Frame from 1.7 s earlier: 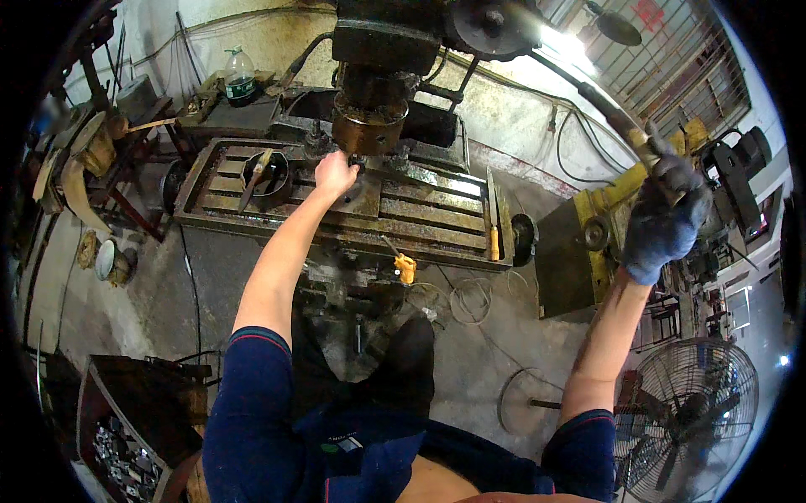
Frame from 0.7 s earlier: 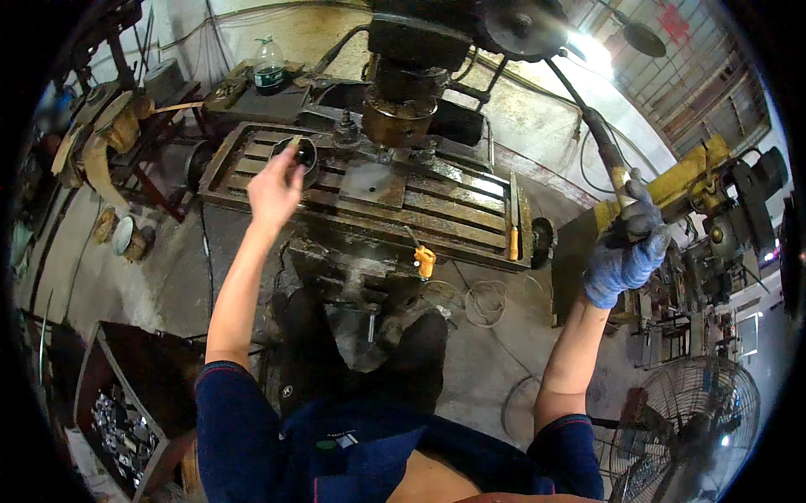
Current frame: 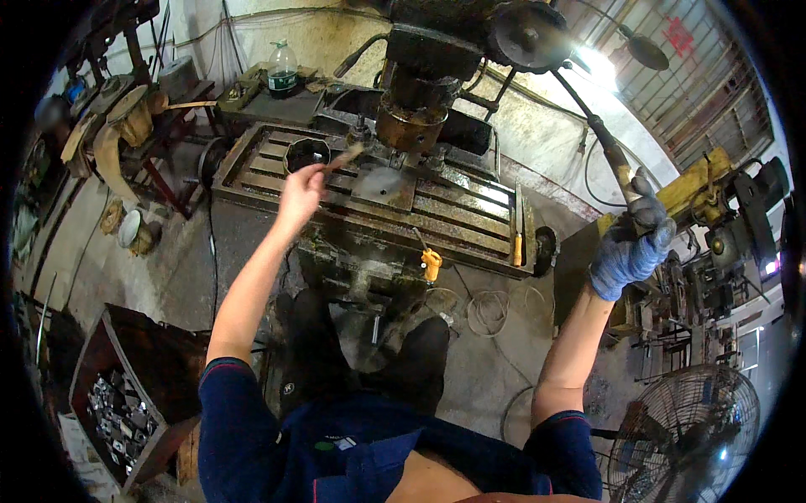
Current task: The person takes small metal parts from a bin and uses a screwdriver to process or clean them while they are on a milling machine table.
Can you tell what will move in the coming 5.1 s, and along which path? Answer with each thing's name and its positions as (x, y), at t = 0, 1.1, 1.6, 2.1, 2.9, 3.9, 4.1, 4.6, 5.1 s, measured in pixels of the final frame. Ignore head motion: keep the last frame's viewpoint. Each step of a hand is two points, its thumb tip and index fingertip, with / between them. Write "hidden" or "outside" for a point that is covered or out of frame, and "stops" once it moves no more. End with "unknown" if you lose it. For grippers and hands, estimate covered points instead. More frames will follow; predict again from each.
machine feed lever: (604, 136) (586, 146) (577, 147) (581, 150) (591, 136) (647, 75) (655, 65) stops
wooden-handled oil brush: (340, 160) (382, 168) (393, 173) (392, 176) (382, 165) (355, 157) (300, 149) (302, 155) (296, 163)
yellow screwdriver-like air gun: (429, 259) (429, 259) (429, 259) (429, 259) (429, 259) (429, 259) (429, 259) (431, 255) (449, 255)
left hand: (320, 174)/(324, 168) (373, 176)/(373, 170) (370, 181)/(372, 174) (371, 186)/(372, 180) (367, 178)/(368, 171) (330, 172)/(330, 163) (290, 164)/(289, 155) (295, 175)/(291, 162) (234, 273)/(232, 265)
right hand: (666, 225)/(637, 221) (641, 236)/(606, 238) (624, 240)/(592, 248) (628, 243)/(597, 245) (661, 214)/(634, 209) (740, 93)/(717, 91) (608, 217)/(609, 214) (420, 273)/(423, 268) (440, 276)/(458, 261)

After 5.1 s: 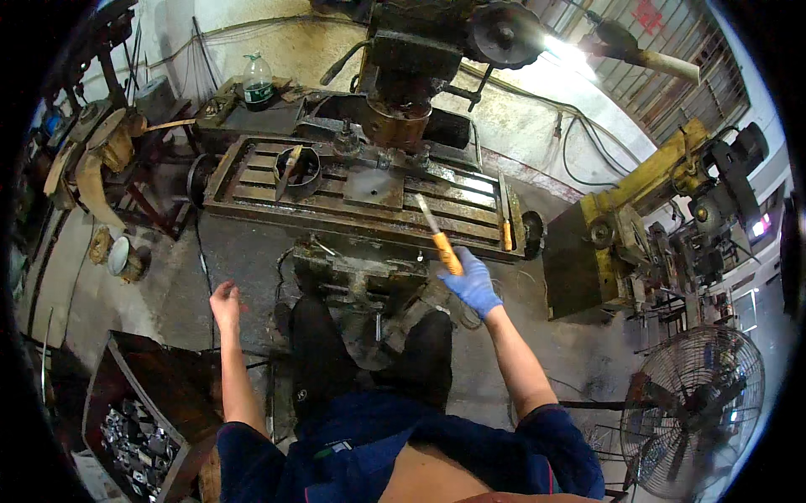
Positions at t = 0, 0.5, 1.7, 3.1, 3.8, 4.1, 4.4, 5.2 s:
yellow screwdriver-like air gun: (443, 246) (398, 186) (367, 324) (362, 330) (365, 327) (357, 333) (406, 298) (420, 245)
small metal block: hidden hidden hidden (135, 374) (92, 377) (223, 282) (335, 236) (363, 183)
left hand: (234, 286)/(230, 278) (256, 290)/(255, 277) (303, 281)/(312, 276) (148, 382)/(142, 366) (99, 367)/(98, 359) (221, 277)/(210, 274) (336, 229)/(337, 227) (372, 193)/(367, 184)
right hand: (437, 268)/(452, 251) (400, 205)/(418, 207) (388, 338)/(397, 331) (384, 351)/(387, 338) (380, 350)/(380, 333) (373, 355)/(368, 333) (411, 324)/(419, 310) (420, 257)/(428, 255)

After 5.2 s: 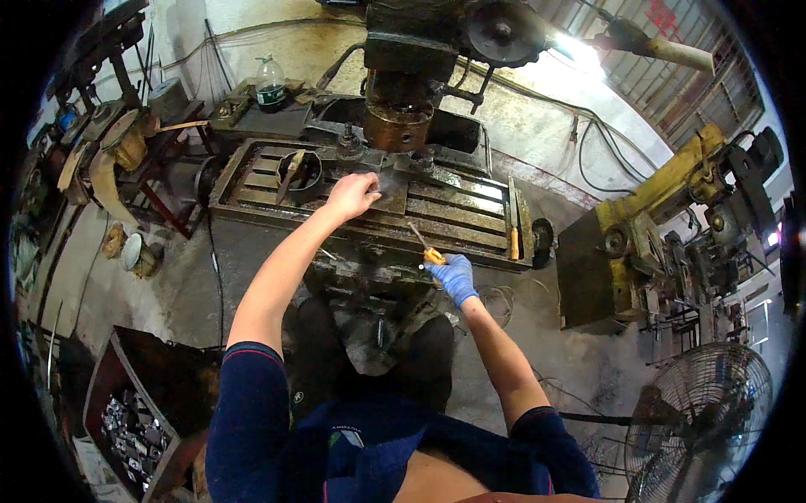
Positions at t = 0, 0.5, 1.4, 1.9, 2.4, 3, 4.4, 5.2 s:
machine feed lever: (635, 41) (635, 41) (639, 47) (601, 126) (604, 125) (597, 125) (580, 148) (583, 150)
small metal block: (374, 187) (383, 179) (395, 165) (390, 165) (390, 164) (389, 165) hidden hidden
left hand: (383, 198)/(378, 188) (381, 186)/(382, 179) (396, 171)/(386, 159) (391, 171)/(378, 169) (390, 170)/(380, 165) (392, 169)/(379, 169) (150, 257)/(152, 237) (126, 359)/(119, 353)
right hand: (430, 265)/(439, 263) (465, 289)/(468, 286) (728, 99)/(726, 70) (673, 211)/(650, 188) (670, 192)/(649, 170) (659, 191)/(641, 170) (616, 226)/(593, 217) (614, 220)/(594, 214)

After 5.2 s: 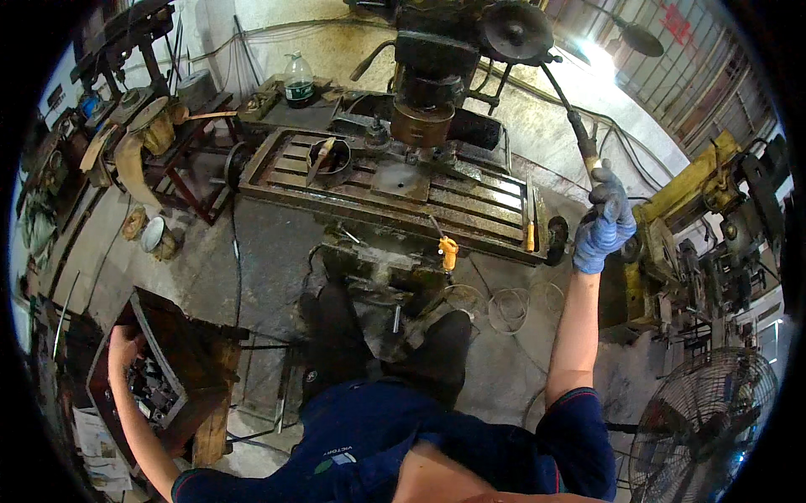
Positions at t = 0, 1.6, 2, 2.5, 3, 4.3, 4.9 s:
machine feed lever: (579, 131) (626, 60) stops
yellow screwdriver-like air gun: (447, 249) (447, 249) (447, 249) (473, 235) (433, 198) (436, 272) (450, 239)
small metal block: hidden (272, 256) (316, 248) (330, 271) (321, 275) (369, 249) (394, 176)
left hand: (137, 336)/(130, 330) (255, 244)/(275, 231) (318, 256)/(309, 228) (319, 263)/(328, 259) (315, 275)/(321, 266) (366, 239)/(361, 240) (391, 179)/(392, 170)
right hand: (612, 197)/(595, 194) (668, 169)/(667, 152) (463, 268)/(461, 266) (456, 249)/(463, 245) (436, 220)/(453, 223) (445, 287)/(460, 287) (442, 253)/(448, 250)

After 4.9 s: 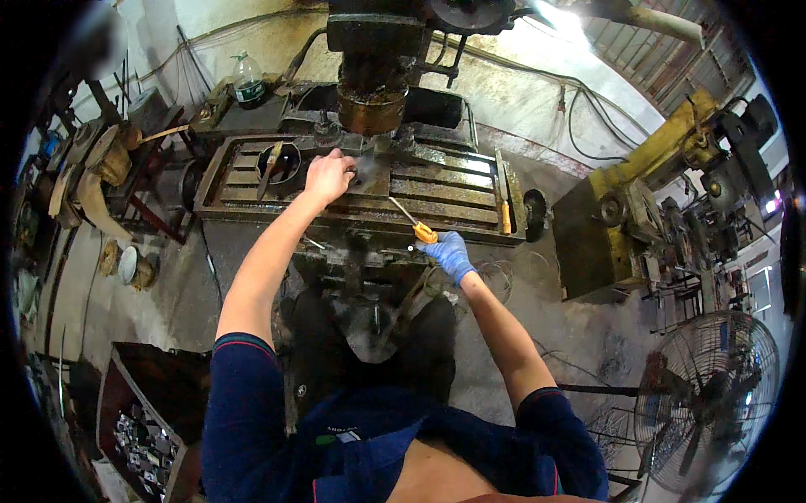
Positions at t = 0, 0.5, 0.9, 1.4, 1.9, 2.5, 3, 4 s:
machine feed lever: (620, 11) (620, 11) (620, 11) (620, 11) (592, 72) (576, 87) stops
small metal block: (353, 172) (351, 171) (366, 151) (360, 148) (363, 147) (362, 146) (364, 148) hidden
left hand: (350, 176)/(349, 166) (347, 179)/(346, 166) (365, 162)/(363, 155) (365, 155)/(359, 142) (366, 155)/(355, 148) (363, 154)/(351, 147) (365, 155)/(354, 149) (257, 183)/(258, 175)
right hand: (415, 245)/(421, 241) (443, 267)/(450, 263) (484, 284)/(485, 280) (646, 133)/(648, 111) (686, 136)/(656, 123) (646, 158)/(622, 150) (628, 171)/(607, 158) (640, 165)/(617, 151)

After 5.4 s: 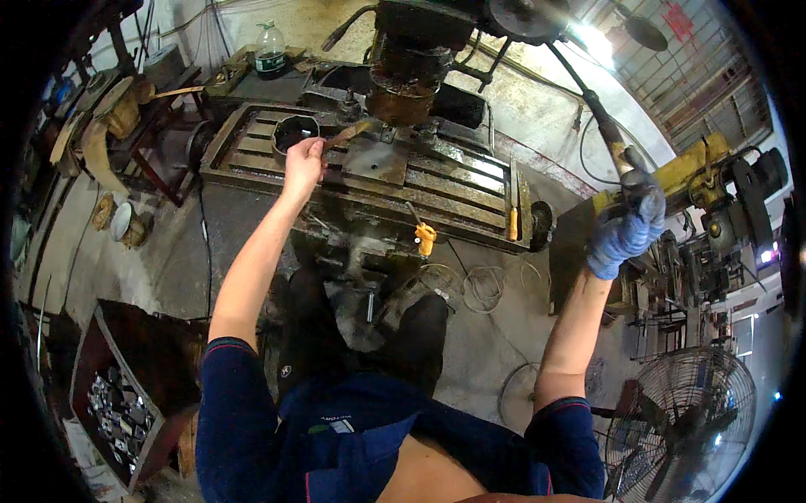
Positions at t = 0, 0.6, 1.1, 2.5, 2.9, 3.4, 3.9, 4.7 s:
machine feed lever: (602, 118) (595, 122) (582, 124) (598, 110) (647, 119) (649, 61) (659, 53) (659, 53)
wooden-handled oil brush: (345, 135) (369, 138) (295, 131) (285, 138) stops
yellow screwdriver-like air gun: (423, 235) (423, 235) (423, 235) (423, 235) (423, 235) (423, 235) (423, 235) (460, 216)
small metal block: hidden hidden hidden hidden hidden hidden (84, 349) (280, 238)
left hand: (321, 142)/(327, 143) (353, 142)/(353, 140) (279, 142)/(281, 140) (103, 176)/(103, 158) (115, 366)/(109, 352) (131, 344)/(128, 333) (73, 333)/(75, 330) (261, 230)/(271, 227)
right hand: (654, 197)/(636, 176) (639, 206)/(617, 194) (621, 213)/(601, 191) (641, 185)/(626, 159) (673, 142)/(670, 127) (715, 113)/(722, 93) (431, 255)/(431, 250) (449, 239)/(462, 225)

